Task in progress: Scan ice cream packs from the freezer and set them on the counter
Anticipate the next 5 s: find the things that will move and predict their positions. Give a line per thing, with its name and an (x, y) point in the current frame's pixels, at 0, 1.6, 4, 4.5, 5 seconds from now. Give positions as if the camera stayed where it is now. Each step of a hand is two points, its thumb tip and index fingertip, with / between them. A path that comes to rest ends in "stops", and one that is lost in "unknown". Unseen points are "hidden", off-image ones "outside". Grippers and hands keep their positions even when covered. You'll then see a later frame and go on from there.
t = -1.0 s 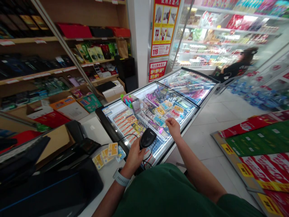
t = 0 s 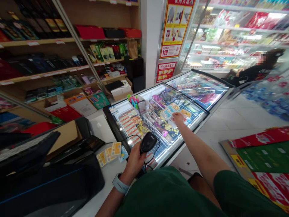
black handheld barcode scanner: (148, 143) (150, 143) (145, 149) (150, 148) (153, 147)
left hand: (145, 152)/(146, 142) (145, 152)/(147, 141) (143, 157)/(144, 149) (147, 156)/(147, 143) (150, 154)/(150, 145)

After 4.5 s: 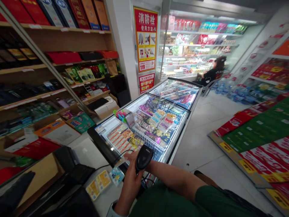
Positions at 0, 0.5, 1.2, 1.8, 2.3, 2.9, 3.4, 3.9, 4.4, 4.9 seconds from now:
yellow ice cream pack: hidden hidden (154, 147) (156, 139) (157, 134) stops
left hand: (143, 167)/(140, 154) (145, 164)/(144, 154) (144, 164)/(143, 154) (143, 165)/(142, 155) (144, 162)/(142, 153) stops

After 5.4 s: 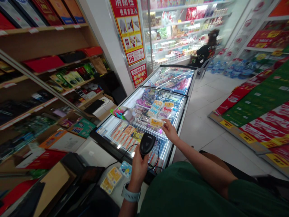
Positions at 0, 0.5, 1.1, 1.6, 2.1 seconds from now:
yellow ice cream pack: (157, 123) (163, 118) (166, 112) (164, 112) (164, 112)
right hand: (163, 127)/(162, 120) (167, 121)/(168, 116) (169, 114)/(171, 111) (168, 115)/(170, 112) (171, 116)/(171, 114)

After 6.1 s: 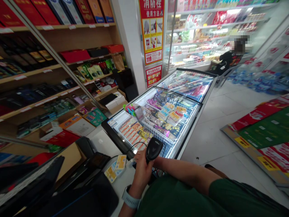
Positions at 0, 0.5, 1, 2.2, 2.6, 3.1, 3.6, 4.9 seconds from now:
black handheld barcode scanner: (154, 149) (155, 149) (156, 149) (154, 147) (154, 148) (154, 147) (153, 146) (151, 143)
blue ice cream pack: hidden hidden (150, 138) (159, 139) (160, 139) (160, 136) (162, 129) (163, 124)
left hand: (151, 158)/(150, 146) (154, 157)/(152, 146) (155, 157)/(153, 146) (153, 156)/(152, 147) (153, 156)/(150, 147) (153, 156)/(151, 146) (152, 155)/(150, 145) (151, 152)/(149, 143)

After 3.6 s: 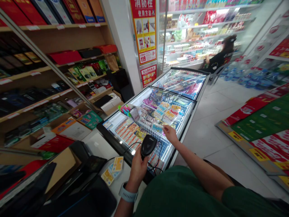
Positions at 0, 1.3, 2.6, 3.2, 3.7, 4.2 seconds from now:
blue ice cream pack: (158, 128) (158, 123) (158, 123) (158, 123) (160, 123) (172, 112)
right hand: (164, 129)/(163, 127) (164, 125)/(163, 123) (164, 125)/(163, 123) (164, 125)/(163, 123) (166, 124)/(166, 122) (177, 115)/(177, 114)

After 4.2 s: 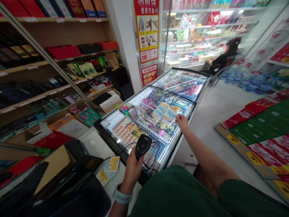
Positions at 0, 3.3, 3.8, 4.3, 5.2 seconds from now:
black handheld barcode scanner: (143, 145) (145, 147) (142, 150) (140, 152) (137, 152)
left hand: (142, 154)/(140, 145) (142, 157)/(141, 146) (141, 160)/(140, 147) (139, 164)/(137, 148) (134, 166)/(134, 150)
right hand: (176, 116)/(176, 115) (165, 131)/(164, 134) unknown

